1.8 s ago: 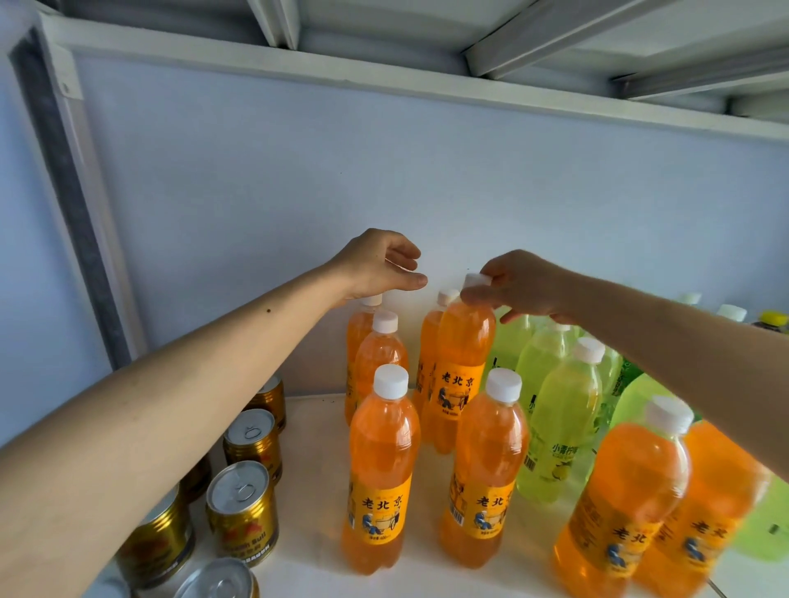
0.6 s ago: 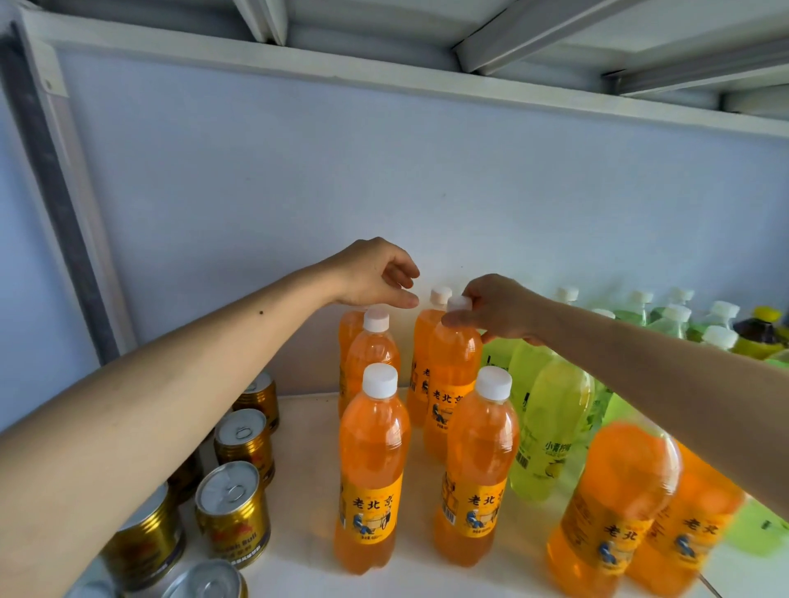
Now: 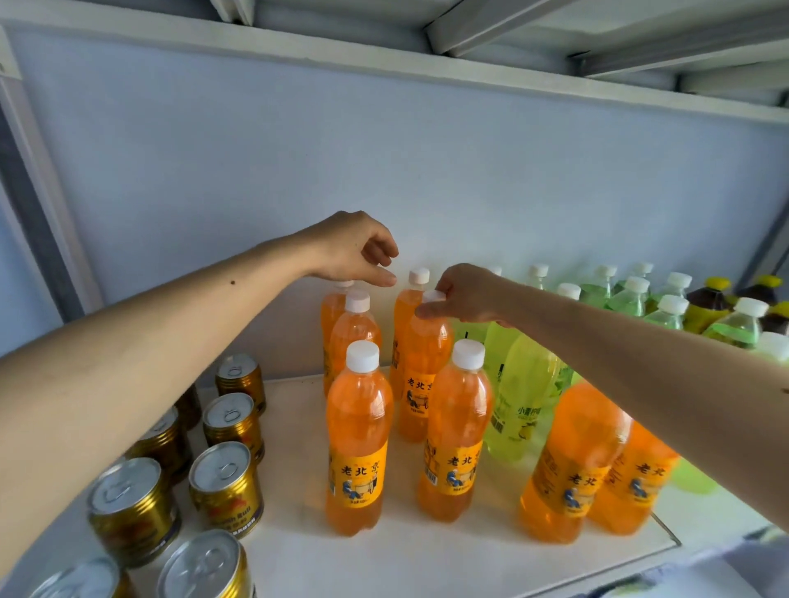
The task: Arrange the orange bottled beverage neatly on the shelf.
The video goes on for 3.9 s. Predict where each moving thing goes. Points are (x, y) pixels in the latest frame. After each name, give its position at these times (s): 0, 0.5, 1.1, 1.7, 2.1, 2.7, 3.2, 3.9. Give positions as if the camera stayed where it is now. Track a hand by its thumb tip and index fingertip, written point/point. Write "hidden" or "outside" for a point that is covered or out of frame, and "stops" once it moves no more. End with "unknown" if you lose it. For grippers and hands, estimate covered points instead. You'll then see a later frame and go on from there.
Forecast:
orange soda bottle: (424, 365) (420, 334) stops
orange soda bottle: (573, 459) (573, 459) (573, 459) (569, 445) (569, 442) (566, 440) (563, 453) (393, 511)
orange soda bottle: (637, 471) (637, 471) (637, 471) (637, 471) (637, 471) (636, 435) (640, 428) (505, 486)
left hand: (395, 282)/(398, 253) (541, 335)/(531, 283) (583, 537)/(537, 445) (615, 523)/(550, 456) (615, 521)/(550, 456) (604, 517)/(549, 455) (602, 540)/(537, 473) outside/(374, 525)
right hand: (411, 310)/(445, 312) (632, 324)/(628, 300) (658, 454)/(653, 347) (639, 443)/(637, 370) (676, 504)/(690, 460) (626, 503)/(636, 451) (628, 503)/(627, 447) (481, 577)/(501, 498)

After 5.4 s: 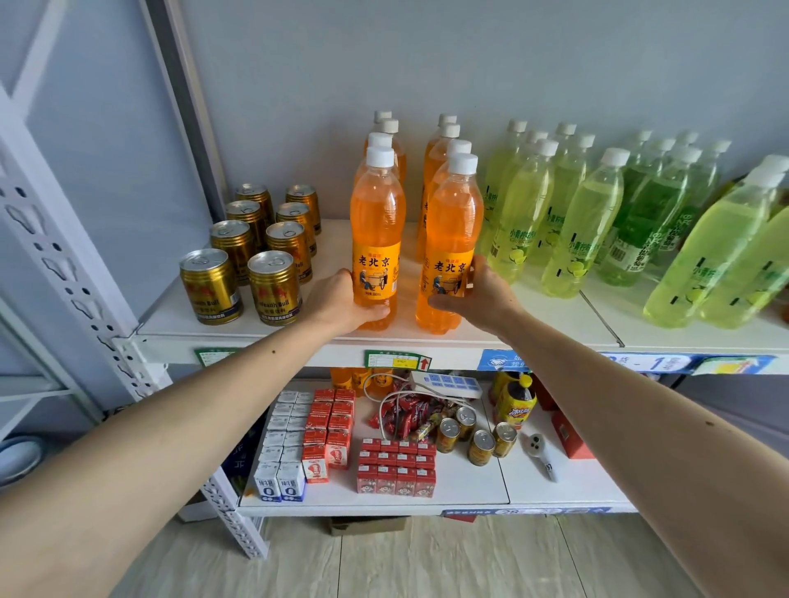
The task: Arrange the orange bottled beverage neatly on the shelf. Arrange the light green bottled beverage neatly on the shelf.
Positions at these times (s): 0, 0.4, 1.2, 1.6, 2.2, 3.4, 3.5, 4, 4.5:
left hand: (394, 307)/(362, 286) (404, 340)/(370, 326) (562, 286)/(529, 260) (538, 281)/(501, 250) (532, 275)/(493, 258) (524, 273)/(489, 258) (524, 272)/(489, 259) (546, 274)/(518, 270) (586, 284)/(543, 253)
right hand: (427, 301)/(459, 267) (467, 325)/(491, 284) (632, 283)/(626, 248) (603, 193)/(599, 160) (520, 181)/(552, 165) (520, 181)/(542, 168) (522, 180)/(546, 166) (576, 168)/(592, 156) (577, 210)/(613, 183)

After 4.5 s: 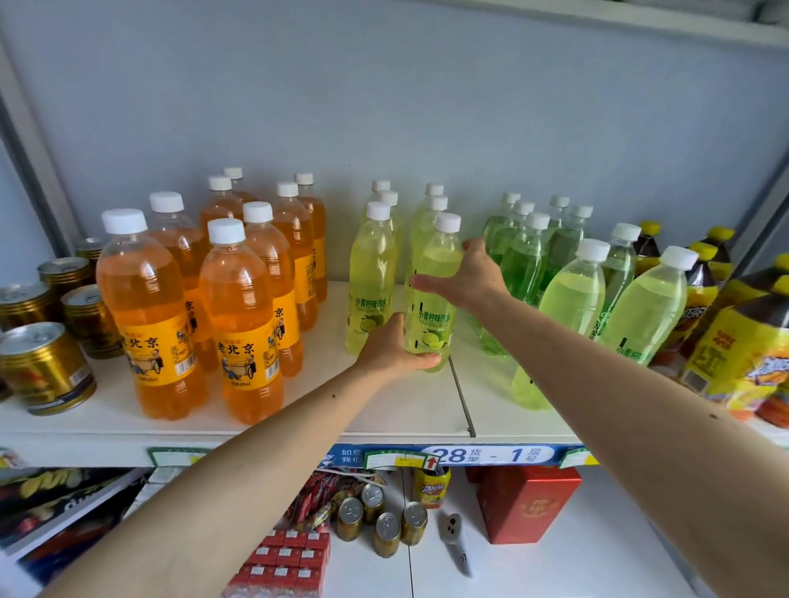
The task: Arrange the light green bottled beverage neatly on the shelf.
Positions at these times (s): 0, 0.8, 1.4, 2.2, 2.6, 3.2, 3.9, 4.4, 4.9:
light green lime soda bottle: (434, 293) (452, 277) (449, 284) (444, 298) stops
light green lime soda bottle: (392, 228) (392, 228) (392, 228) (392, 228) (392, 228) (383, 212) (356, 178) (363, 215) (371, 222)
left hand: (440, 358)/(405, 320) (461, 336)/(427, 311) (456, 347)/(428, 323) (424, 333)/(412, 294) (386, 187)/(370, 177) (354, 183)/(346, 169) (364, 154)/(359, 142) (349, 185)/(347, 166) (345, 194)/(343, 172)
right hand: (411, 279)/(461, 249) (425, 242)/(453, 244) (427, 260)/(455, 254) (427, 227)/(472, 207) (400, 164)/(421, 156) (369, 212)/(396, 207) (346, 112)/(368, 132) (353, 182)/(380, 183) (364, 192)/(394, 209)

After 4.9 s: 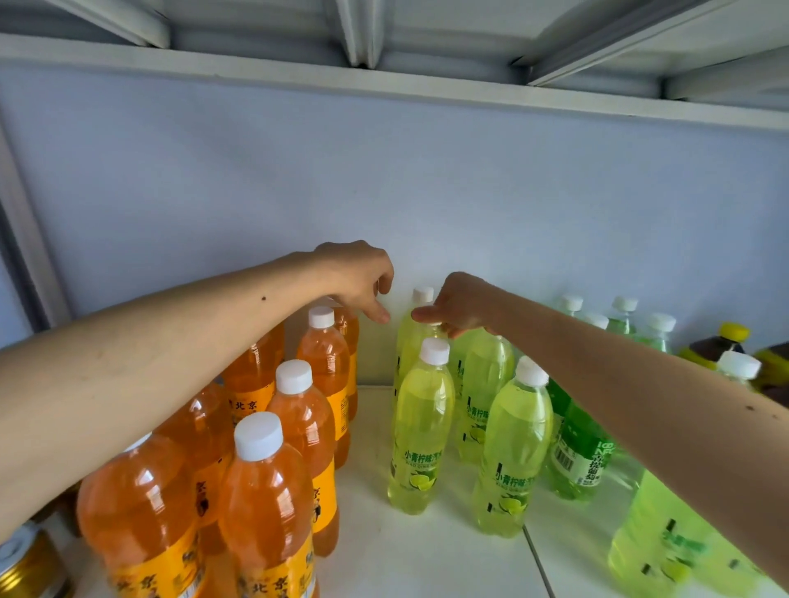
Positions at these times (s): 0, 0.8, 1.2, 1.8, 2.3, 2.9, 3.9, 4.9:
light green lime soda bottle: (483, 388) (505, 330) (509, 308) (492, 373) stops
light green lime soda bottle: (413, 323) (413, 323) (413, 323) (413, 323) (413, 323) (416, 299) (414, 325) (422, 311)
light green lime soda bottle: (462, 358) (462, 358) (462, 358) (462, 358) (462, 358) (462, 358) (462, 358) (473, 323)
left hand: (391, 323)/(384, 290) (487, 305)/(474, 265) (514, 294)/(493, 268) (443, 298)/(431, 264) (407, 289)/(396, 257) (404, 281)/(393, 252) (394, 288)/(387, 255) (444, 284)/(433, 257)
right hand: (410, 314)/(444, 329) (499, 269)/(518, 273) (508, 236)/(515, 243) (485, 336)/(509, 330) (438, 269)/(475, 276) (417, 250)/(435, 257) (415, 301)/(425, 292) (472, 293)/(492, 294)

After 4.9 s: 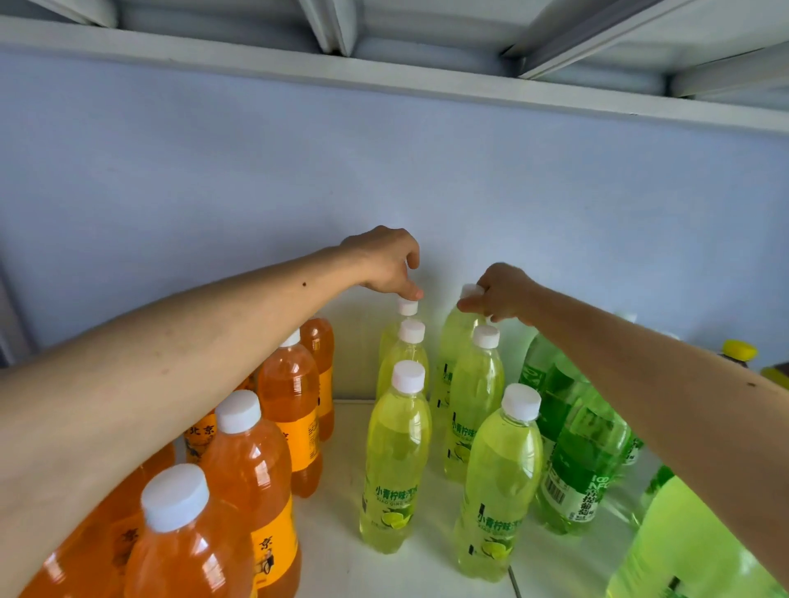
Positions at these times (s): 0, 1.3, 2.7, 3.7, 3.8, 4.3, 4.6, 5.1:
light green lime soda bottle: (456, 339) (455, 354) (473, 337) stops
light green lime soda bottle: (672, 549) (672, 549) (672, 549) (675, 533) (675, 531) (666, 549) (534, 572) (408, 575)
light green lime soda bottle: (786, 595) (786, 595) (786, 595) (774, 530) (768, 524) (751, 520) (651, 530) (510, 560)
left hand: (424, 296)/(414, 265) (430, 297)/(416, 268) outside/(689, 513) outside/(608, 535) outside/(619, 544) outside/(625, 572) outside/(499, 588) outside/(389, 589)
right hand: (456, 306)/(478, 306) (457, 325)/(479, 317) outside outside outside/(775, 569) outside/(738, 567) outside/(630, 589) outside

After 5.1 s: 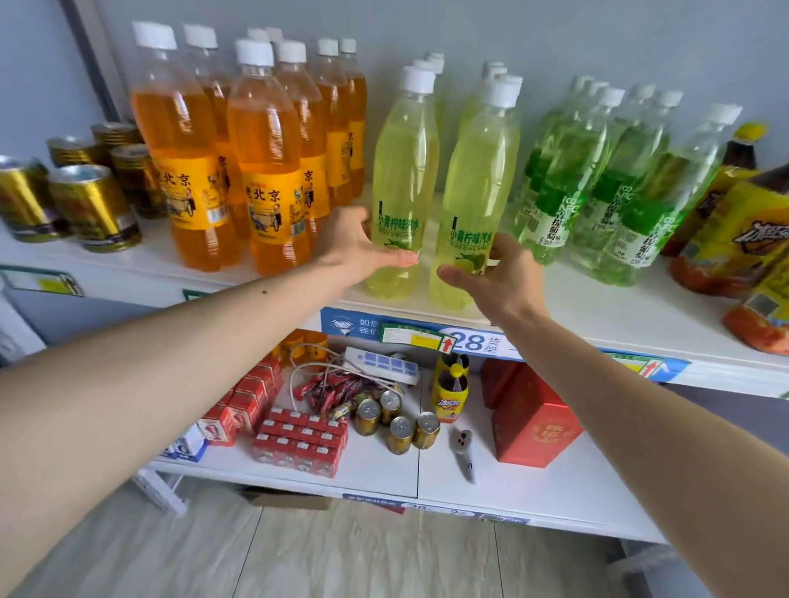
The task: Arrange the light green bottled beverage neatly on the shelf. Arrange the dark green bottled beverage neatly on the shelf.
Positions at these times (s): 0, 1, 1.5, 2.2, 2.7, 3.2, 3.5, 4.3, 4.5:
dark green drink bottle: (568, 179) (568, 179) (568, 179) (568, 179) (568, 179) (568, 179) (499, 201) stops
left hand: (420, 259)/(390, 226) (410, 264)/(381, 227) (439, 297)/(418, 278) (611, 355)/(605, 321) (603, 357)/(599, 328) (629, 290)/(601, 260) (607, 246)/(565, 218) (600, 229)/(560, 216) (607, 227)/(564, 214)
right hand: (438, 269)/(467, 247) (449, 290)/(475, 263) (484, 319)/(517, 286) (667, 359)/(679, 334) (665, 362)/(672, 342) (677, 283)/(684, 260) (630, 175)/(655, 152) (598, 101)/(608, 114) (598, 95)/(606, 116)

